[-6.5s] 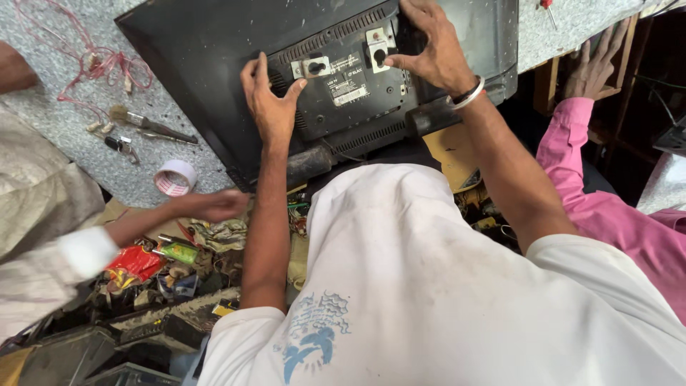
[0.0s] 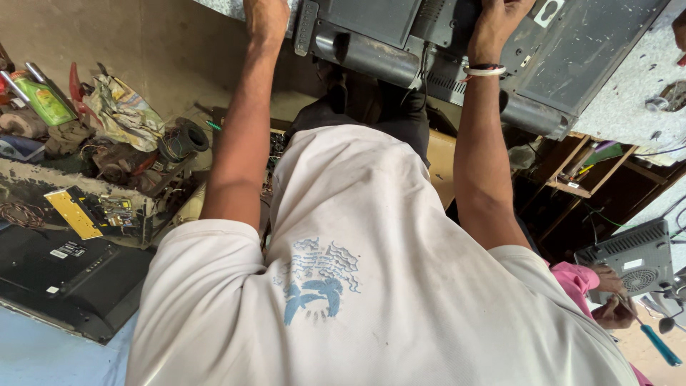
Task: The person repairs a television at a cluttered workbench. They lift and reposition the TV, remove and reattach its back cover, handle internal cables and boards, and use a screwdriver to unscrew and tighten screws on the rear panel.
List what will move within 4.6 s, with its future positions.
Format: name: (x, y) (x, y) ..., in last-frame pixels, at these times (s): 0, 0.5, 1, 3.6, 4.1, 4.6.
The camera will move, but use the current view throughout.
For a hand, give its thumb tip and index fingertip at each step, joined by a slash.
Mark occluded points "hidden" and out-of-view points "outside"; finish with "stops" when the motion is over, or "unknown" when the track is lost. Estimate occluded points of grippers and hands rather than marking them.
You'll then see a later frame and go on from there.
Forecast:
long screwdriver with blue handle: (641, 324) (641, 324) (641, 324) (641, 324) (600, 232) (575, 179)

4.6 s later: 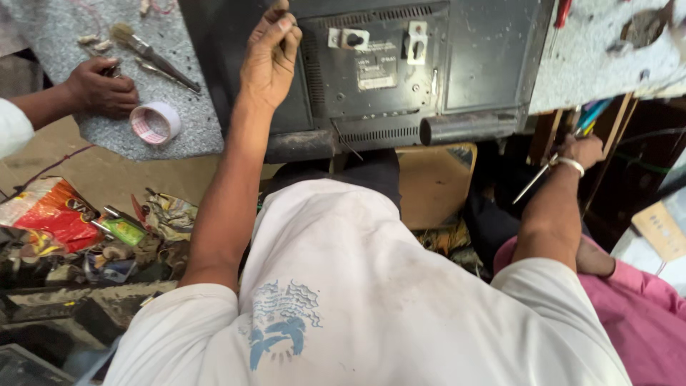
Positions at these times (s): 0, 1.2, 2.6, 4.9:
long screwdriver with blue handle: (563, 152) (450, 84) (447, 79) hidden
left hand: (282, 25)/(283, 8) (301, 108)/(309, 81) (308, 112)/(309, 78) unknown
right hand: (567, 122)/(586, 121) (508, 93)/(538, 63) (504, 80)/(523, 66) (352, 51)/(364, 58)

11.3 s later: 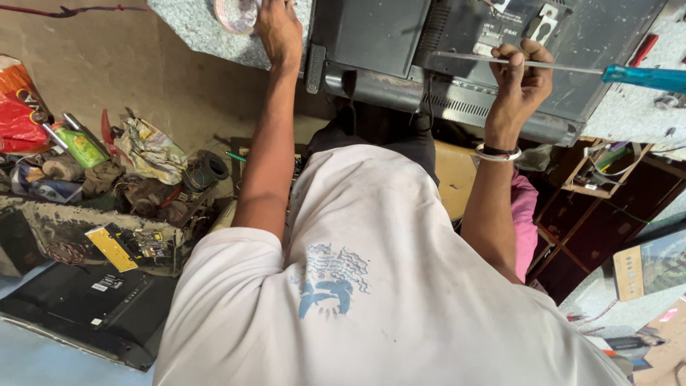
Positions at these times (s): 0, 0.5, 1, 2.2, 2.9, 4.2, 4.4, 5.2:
long screwdriver with blue handle: (573, 70) (571, 87) (602, 116) (549, 95) (521, 91) (513, 115) hidden hidden
small screw: hidden (442, 58) (457, 69) hidden hidden hidden hidden hidden
left hand: outside (426, 62)/(429, 43) (453, 73)/(458, 51) (432, 79)/(443, 63) (437, 79)/(444, 64) (434, 80)/(449, 53) (440, 78)/(454, 54) (346, 20)/(343, 10)
right hand: (518, 55)/(526, 43) (535, 74)/(550, 68) (549, 95)/(580, 82) (492, 77)/(507, 68) (481, 79)/(487, 69) (518, 128)/(536, 102) unknown

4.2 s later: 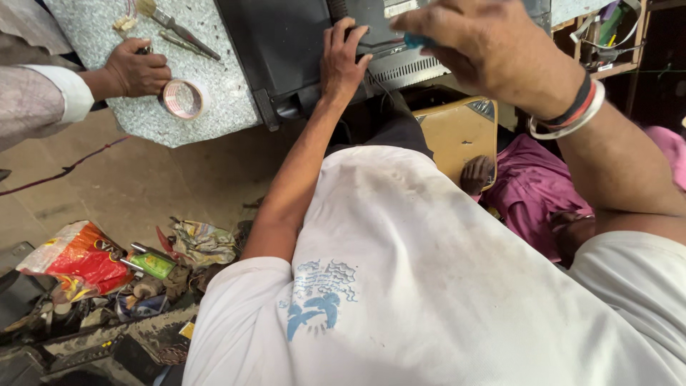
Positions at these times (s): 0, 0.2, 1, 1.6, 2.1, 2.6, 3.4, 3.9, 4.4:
long screwdriver with blue handle: (407, 42) hidden hidden outside outside outside outside outside outside
left hand: (372, 54)/(367, 23) (375, 49)/(371, 21) (264, 51)/(257, 44) (232, 62)/(214, 51) unknown

